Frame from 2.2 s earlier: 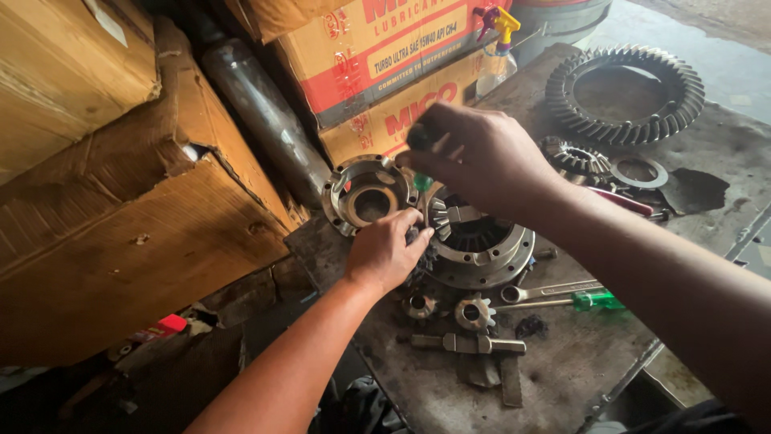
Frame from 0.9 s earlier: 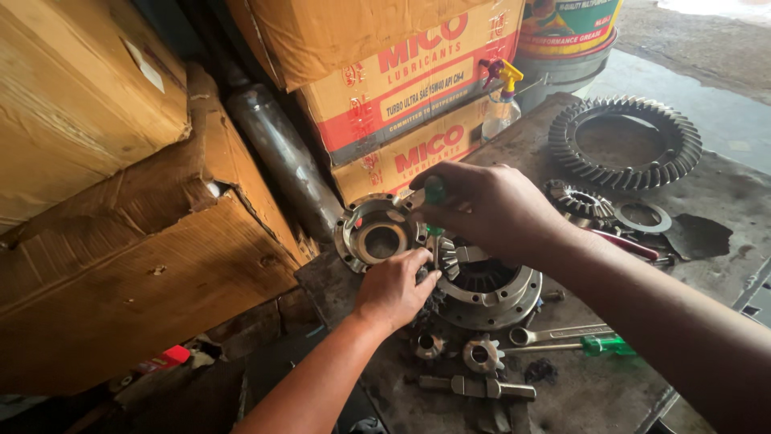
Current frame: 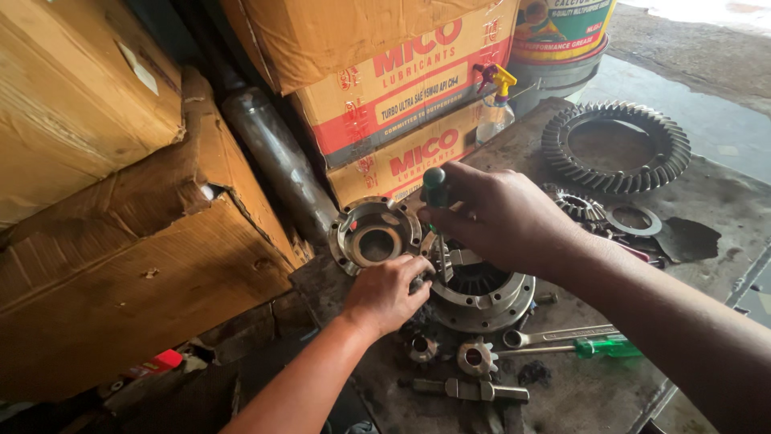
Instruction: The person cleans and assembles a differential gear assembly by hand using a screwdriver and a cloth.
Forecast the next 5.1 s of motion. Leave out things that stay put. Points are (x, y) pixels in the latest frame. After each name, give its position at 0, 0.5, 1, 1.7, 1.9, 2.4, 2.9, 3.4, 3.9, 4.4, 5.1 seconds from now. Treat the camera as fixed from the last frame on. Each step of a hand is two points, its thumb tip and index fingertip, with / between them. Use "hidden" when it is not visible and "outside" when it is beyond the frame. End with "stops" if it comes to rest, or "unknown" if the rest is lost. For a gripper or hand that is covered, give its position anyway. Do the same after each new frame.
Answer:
green-handled screwdriver: (438, 221) (441, 206) (437, 218) (474, 161) (490, 158) (485, 176) (472, 177) (432, 219) (434, 212) (425, 227) (423, 229)
dark grey cloth rag: (419, 309) (418, 307) (407, 280) (410, 255) (419, 287) (430, 308) (388, 270) (398, 272) (398, 273) (402, 276) (404, 278)
left hand: (430, 286)/(427, 272) (426, 278)/(421, 266) (418, 276)/(414, 266) (442, 248)/(423, 255) (438, 285)/(425, 275) (438, 302)/(441, 283) (396, 263)/(392, 252) (406, 269)/(399, 255) (407, 268)/(399, 258) (412, 271)/(405, 263) (415, 272)/(409, 262)
right hand: (427, 218)/(441, 199) (436, 202)/(441, 184) (430, 218)/(441, 192) (484, 116)/(479, 115) (492, 116)/(496, 115) (480, 142)/(481, 138) (474, 148)/(473, 137) (421, 216)/(421, 190) (430, 214)/(425, 188) (415, 234)/(411, 208) (415, 237)/(411, 208)

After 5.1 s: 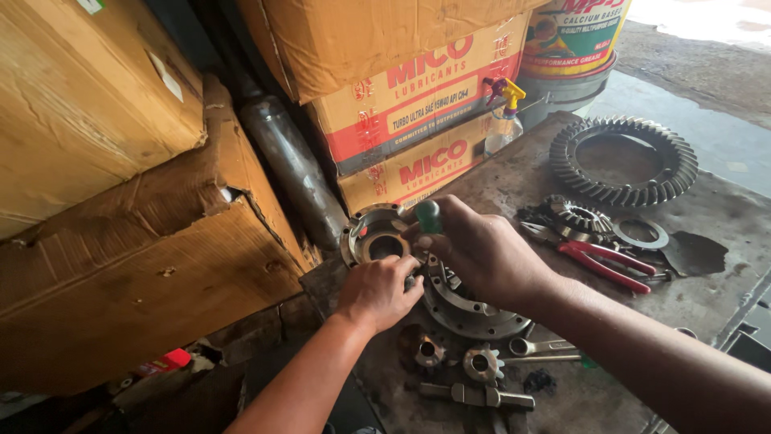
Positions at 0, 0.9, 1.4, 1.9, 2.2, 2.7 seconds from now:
green-handled screwdriver: (431, 235) (433, 218) (421, 214) (419, 202) (423, 207) (424, 208)
dark grey cloth rag: (410, 283) (416, 272) (424, 278) (425, 262) stops
left hand: (421, 278)/(415, 268) (430, 269)/(425, 260) (425, 243)/(421, 238) (438, 226)/(429, 210) (437, 222)/(429, 214) (439, 220)/(428, 221)
right hand: (423, 242)/(419, 214) (427, 218)/(429, 194) (410, 223)/(422, 194) (410, 211)/(422, 194) (417, 197)/(405, 172) (417, 200)/(401, 167)

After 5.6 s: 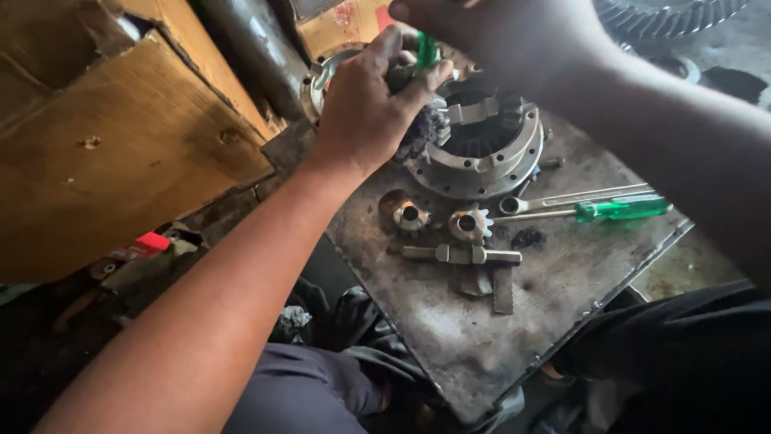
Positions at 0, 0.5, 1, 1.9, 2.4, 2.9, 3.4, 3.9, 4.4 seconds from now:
green-handled screwdriver: (426, 58) (416, 50) (416, 45) (424, 60) (429, 62) (421, 52) (411, 68) (429, 57) (424, 42)
dark grey cloth rag: (423, 128) (421, 126) (421, 122) (420, 129) (389, 137) (378, 193) stops
left hand: (444, 64)/(427, 54) (438, 57)/(423, 58) (435, 56)/(415, 58) (440, 69)/(420, 61) (423, 142)/(392, 138) (429, 73)/(409, 40) (430, 92)/(433, 94) (445, 94)/(422, 64) (432, 60)/(434, 41)
right hand: (450, 34)/(424, 1) (432, 20)/(433, 2) outside (410, 24)/outside (430, 21)/outside (406, 27)/outside (410, 25)/outside (433, 14)/outside outside

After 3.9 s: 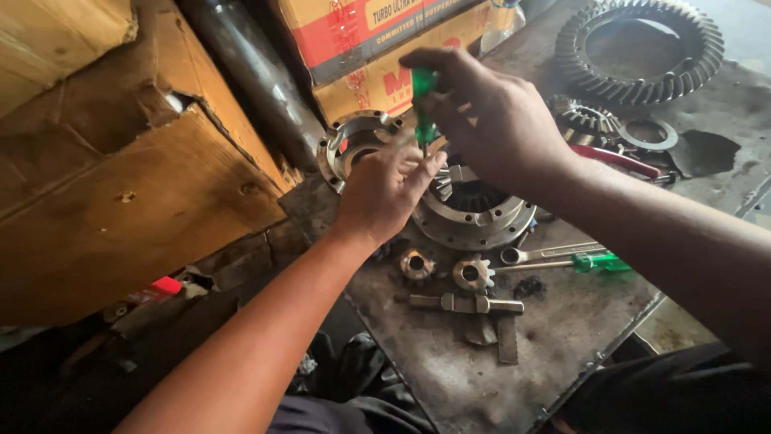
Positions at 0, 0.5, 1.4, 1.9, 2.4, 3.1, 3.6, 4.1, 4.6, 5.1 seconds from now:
green-handled screwdriver: (425, 130) (421, 119) (418, 117) (421, 119) (429, 116) (418, 112) (423, 122) (425, 128) stops
left hand: (440, 158)/(420, 131) (428, 133)/(429, 115) (432, 118)/(419, 105) (443, 116)/(431, 91) (443, 123)/(425, 112) (436, 118)/(436, 111) (432, 130)/(432, 112) (441, 136)/(434, 115) (431, 133)/(419, 115) (437, 131)/(422, 112)
right hand: (428, 102)/(416, 55) (423, 89)/(420, 58) (420, 101)/(441, 73) (413, 97)/(442, 66) (420, 97)/(447, 73) (426, 98)/(420, 58) (422, 108)/(423, 67) (417, 106)/(439, 66) (411, 106)/(436, 59) (417, 101)/(433, 55)

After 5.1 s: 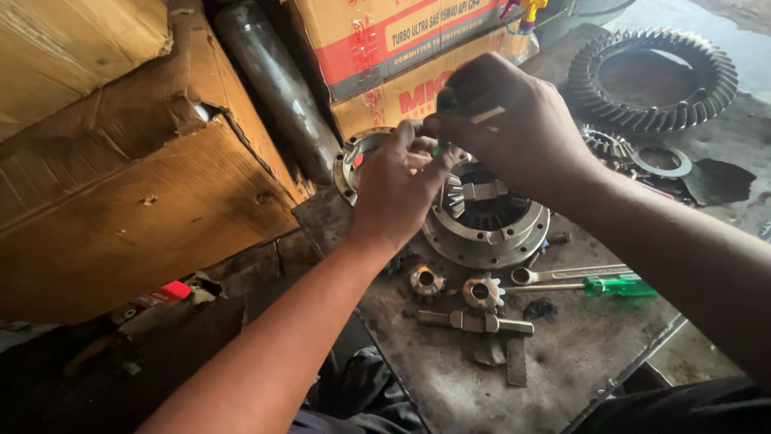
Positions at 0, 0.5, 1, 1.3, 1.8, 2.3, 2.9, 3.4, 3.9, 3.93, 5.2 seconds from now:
green-handled screwdriver: (441, 147) (436, 134) (433, 133) (437, 142) (439, 141) (433, 140) (440, 150) (428, 148) (432, 148) (434, 149) (444, 152)
left hand: (453, 151)/(438, 132) (440, 148)/(436, 138) (442, 142)/(432, 130) (450, 151)/(434, 128) (451, 153)/(438, 141) (440, 152)/(438, 145) (449, 167)/(435, 145) (441, 169)/(439, 173) (441, 174)/(444, 174) (442, 176)/(443, 177) (448, 184)/(448, 183)
right hand: (436, 122)/(452, 79) (440, 119)/(449, 77) (437, 119)/(437, 67) (435, 123)/(452, 82) (433, 122)/(444, 80) (436, 127)/(437, 79) (435, 131)/(425, 80) (431, 143)/(430, 114) (431, 157)/(429, 136) (432, 158)/(435, 137) (435, 160)/(449, 136)

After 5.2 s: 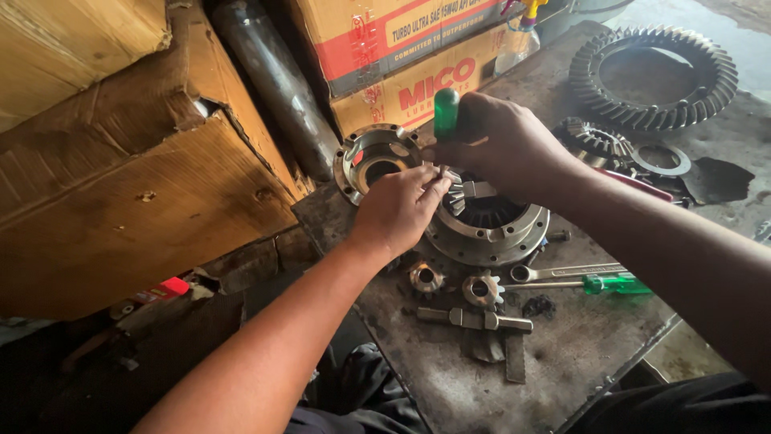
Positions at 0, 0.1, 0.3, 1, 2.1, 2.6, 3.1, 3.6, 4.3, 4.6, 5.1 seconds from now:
green-handled screwdriver: (445, 147) (440, 144) (445, 142) (432, 129) (441, 128) (443, 127) (445, 125) (433, 133) (441, 144) (438, 142) (446, 129)
left hand: (449, 179)/(448, 179) (445, 180)/(445, 182) (442, 174)/(441, 174) (441, 120)/(428, 105) (461, 119)/(441, 105) (459, 116)/(437, 99) (461, 111)/(438, 100) (450, 106)/(431, 98) (438, 108)/(441, 91) (449, 104)/(441, 88) (454, 111)/(433, 111)
right hand: (435, 156)/(450, 132) (435, 153)/(439, 127) (438, 151)/(445, 131) (442, 153)/(436, 125) (447, 139)/(457, 117) (446, 137)/(458, 113) (441, 130)/(455, 104) (442, 138)/(446, 98) (446, 138)/(442, 102) (443, 141)/(445, 104) (444, 134)/(456, 103)

